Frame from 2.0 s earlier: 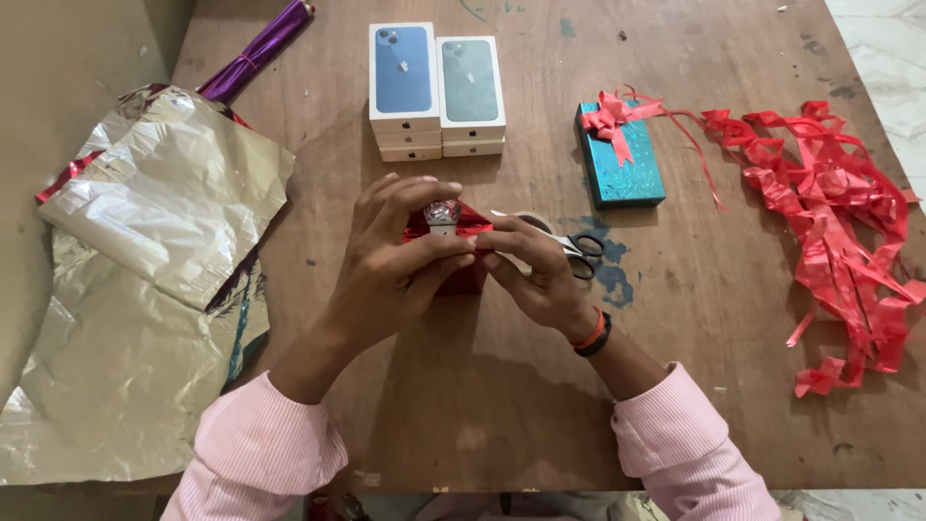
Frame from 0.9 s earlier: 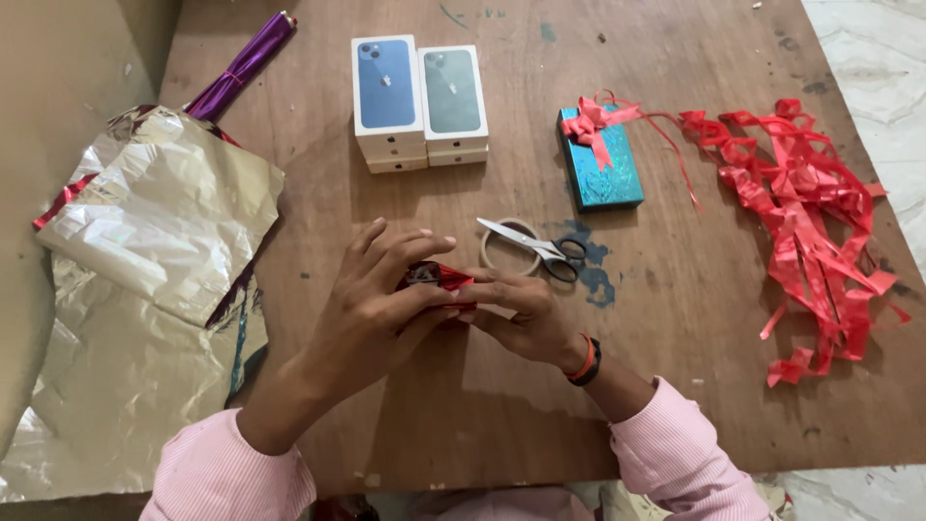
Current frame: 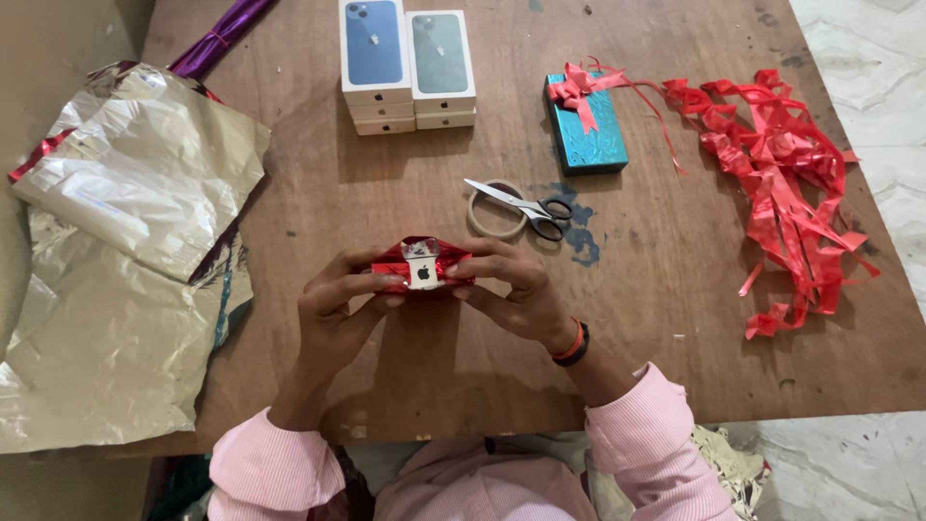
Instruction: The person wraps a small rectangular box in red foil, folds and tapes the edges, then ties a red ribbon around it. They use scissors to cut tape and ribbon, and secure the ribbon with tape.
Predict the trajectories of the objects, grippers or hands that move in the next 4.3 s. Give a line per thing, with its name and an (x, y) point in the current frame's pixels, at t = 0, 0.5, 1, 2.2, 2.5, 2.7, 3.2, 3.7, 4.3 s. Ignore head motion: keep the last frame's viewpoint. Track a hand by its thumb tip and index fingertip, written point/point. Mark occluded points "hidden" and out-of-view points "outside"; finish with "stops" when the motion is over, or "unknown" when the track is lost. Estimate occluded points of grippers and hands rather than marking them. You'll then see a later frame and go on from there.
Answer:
left hand: (402, 301)/(395, 277) (416, 298)/(421, 281) (430, 294)/(439, 266) (403, 294)/(402, 273) (402, 295)/(397, 270) (409, 297)/(405, 276) (407, 306)/(398, 265) (401, 299)/(398, 276) (419, 297)/(423, 274)

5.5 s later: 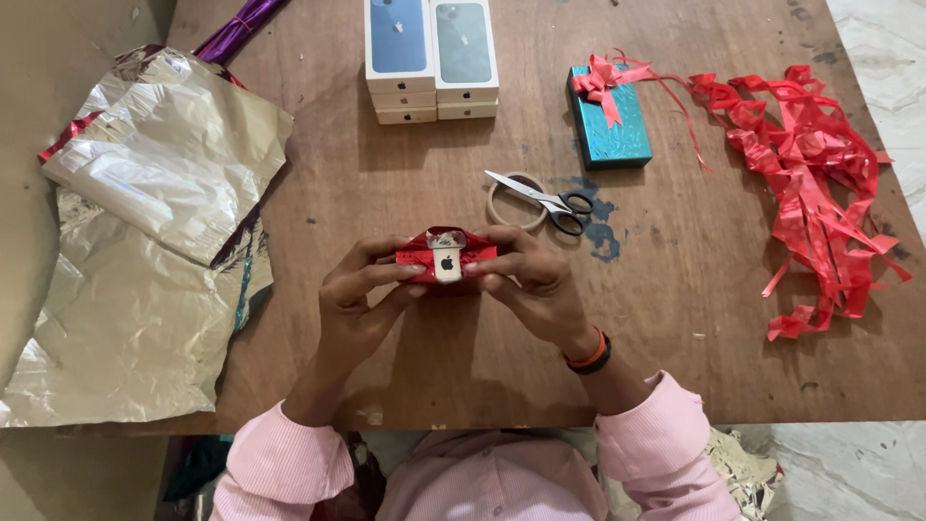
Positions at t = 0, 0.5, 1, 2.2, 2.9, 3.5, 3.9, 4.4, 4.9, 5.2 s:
left hand: (422, 289)/(416, 267) (422, 286)/(419, 265) (424, 290)/(424, 269) (414, 271)/(411, 243) (427, 251)/(436, 238) (427, 248)/(437, 239) (424, 255)/(434, 236) (420, 248)/(431, 228) (414, 249)/(433, 233) (421, 251)/(436, 240)
right hand: (481, 280)/(471, 267) (484, 289)/(486, 265) (483, 286)/(482, 271) (488, 270)/(501, 222) (481, 249)/(491, 215) (477, 249)/(471, 243) (477, 247)/(475, 245) (478, 239)/(470, 235) (482, 243)/(466, 229) (484, 246)/(467, 236)

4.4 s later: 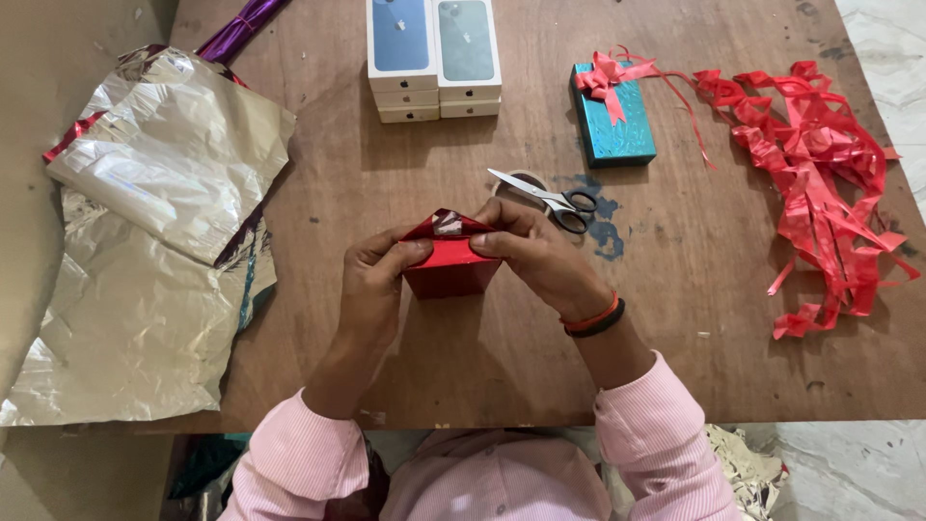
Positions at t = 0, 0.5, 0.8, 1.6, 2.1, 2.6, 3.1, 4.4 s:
small box wrapped in red foil: (450, 258) (451, 264) (453, 267) (453, 268) (455, 266) (454, 266) (457, 263) (460, 230)
left hand: (422, 248)/(433, 228) (416, 249)/(434, 233) (423, 252)/(438, 240) (431, 255)/(436, 250) (428, 260)/(437, 251) (424, 255)/(434, 257) (436, 261)/(433, 257) (450, 240)/(471, 207)
right hand: (480, 239)/(472, 235) (484, 243)/(467, 229) (485, 246)/(468, 236) (486, 254)/(470, 248) (490, 255)/(471, 251) (493, 254)/(479, 258) (497, 252)/(484, 259) (452, 266)/(463, 227)

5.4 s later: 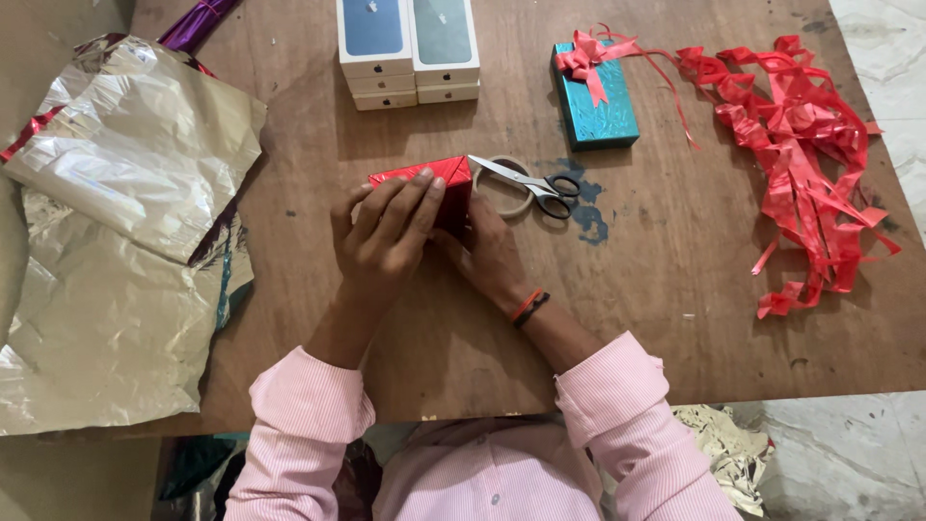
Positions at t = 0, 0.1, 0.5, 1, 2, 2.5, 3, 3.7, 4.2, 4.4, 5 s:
small box wrapped in red foil: (430, 192) (430, 193) (427, 192) (428, 189) (423, 191) (423, 190) (411, 176) (415, 173) stops
roll of clear tape: (502, 187) (502, 187) (502, 187) (502, 187) (503, 182) (515, 170) (510, 187) (512, 176) (504, 180) (509, 182) (488, 197)
left hand: (429, 202)/(437, 176) (424, 202)/(433, 177) (424, 204)/(431, 176) (424, 197)/(438, 180) (414, 202)/(412, 214) (417, 201)/(413, 210) (419, 184)/(415, 199) (424, 193)/(419, 196) (428, 201)/(425, 188) (432, 206)/(432, 183) (442, 212)/(443, 183)
right hand: (434, 231)/(450, 194) (433, 229)/(452, 194) (428, 226)/(455, 180) (435, 221)/(451, 189) (498, 217)/(502, 205) (532, 186)/(529, 181) (493, 224)/(505, 212) (547, 182)/(513, 155) (481, 220)/(495, 168) (478, 224)/(485, 203) (456, 243)/(460, 214)

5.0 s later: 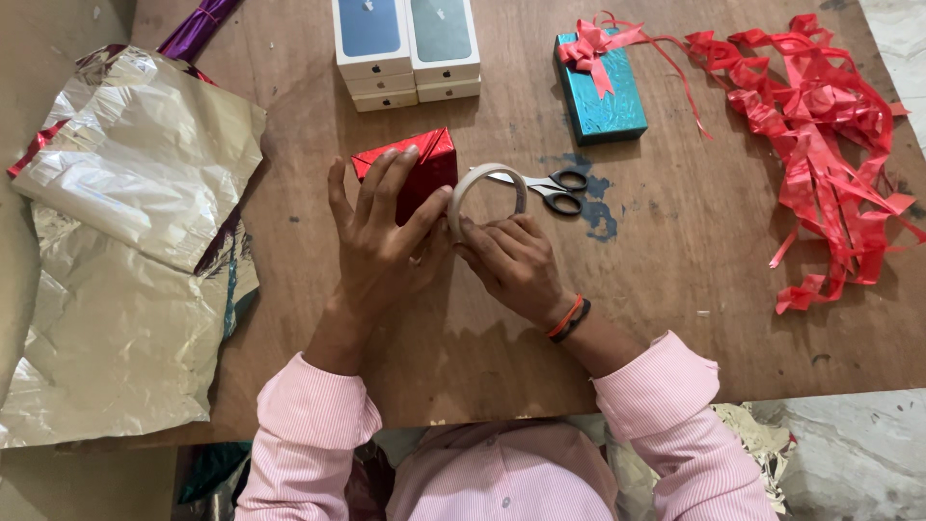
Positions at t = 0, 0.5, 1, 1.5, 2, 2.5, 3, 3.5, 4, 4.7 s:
black-handled scissors: (540, 184) (540, 184) (540, 184) (540, 184) (540, 184) (536, 183) (532, 185) (510, 239) (460, 303) (462, 293)
roll of clear tape: (488, 203) (488, 205) (478, 209) (457, 228) (455, 234) (457, 234) (454, 234) (451, 227) (456, 226) (448, 235)
left hand: (444, 216)/(444, 187) (441, 214)/(439, 202) (437, 212)/(434, 210) (437, 210)/(432, 206) (435, 208)/(432, 204) (436, 206)/(431, 201) (443, 209)/(432, 204) (436, 206)/(431, 206) (436, 207)/(429, 209) (436, 210)/(429, 213)
right hand: (460, 247)/(462, 218) (457, 249)/(460, 221) (459, 254)/(465, 243) (445, 274)/(454, 263) (442, 281)/(452, 269) (545, 194)/(537, 182) (530, 196)/(547, 144) (507, 272)/(491, 253) (485, 343)/(440, 324) (488, 319)/(446, 310)

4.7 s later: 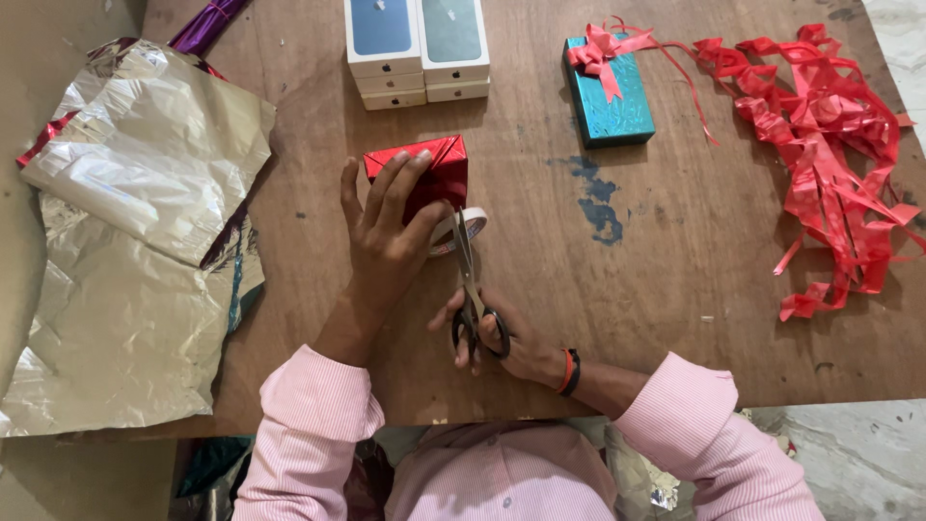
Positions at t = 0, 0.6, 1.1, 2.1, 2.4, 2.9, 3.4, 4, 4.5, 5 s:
black-handled scissors: (470, 289) (473, 286) (495, 261) (513, 205) (530, 202) (551, 201) (546, 212) (545, 199) (554, 201) (554, 201)
roll of clear tape: (457, 232) (467, 221) (511, 207) (503, 194) (526, 192) (542, 196) stops
left hand: (445, 206)/(438, 209) (444, 201)/(433, 209) (446, 203)/(435, 203) (444, 203)/(433, 205) (445, 203)/(434, 205) (457, 211)/(439, 196) (481, 246)/(436, 200) (473, 222)/(440, 196) (472, 225)/(441, 194) (459, 211)/(441, 194)
right hand: (495, 316)/(452, 306) (479, 320)/(459, 302) (480, 272)/(489, 233) (516, 233)/(523, 209) (534, 226)/(540, 206) (547, 242)/(559, 209) (565, 242)/(553, 216) (545, 220)/(540, 199) (485, 240)/(487, 227) (527, 188)/(529, 183)

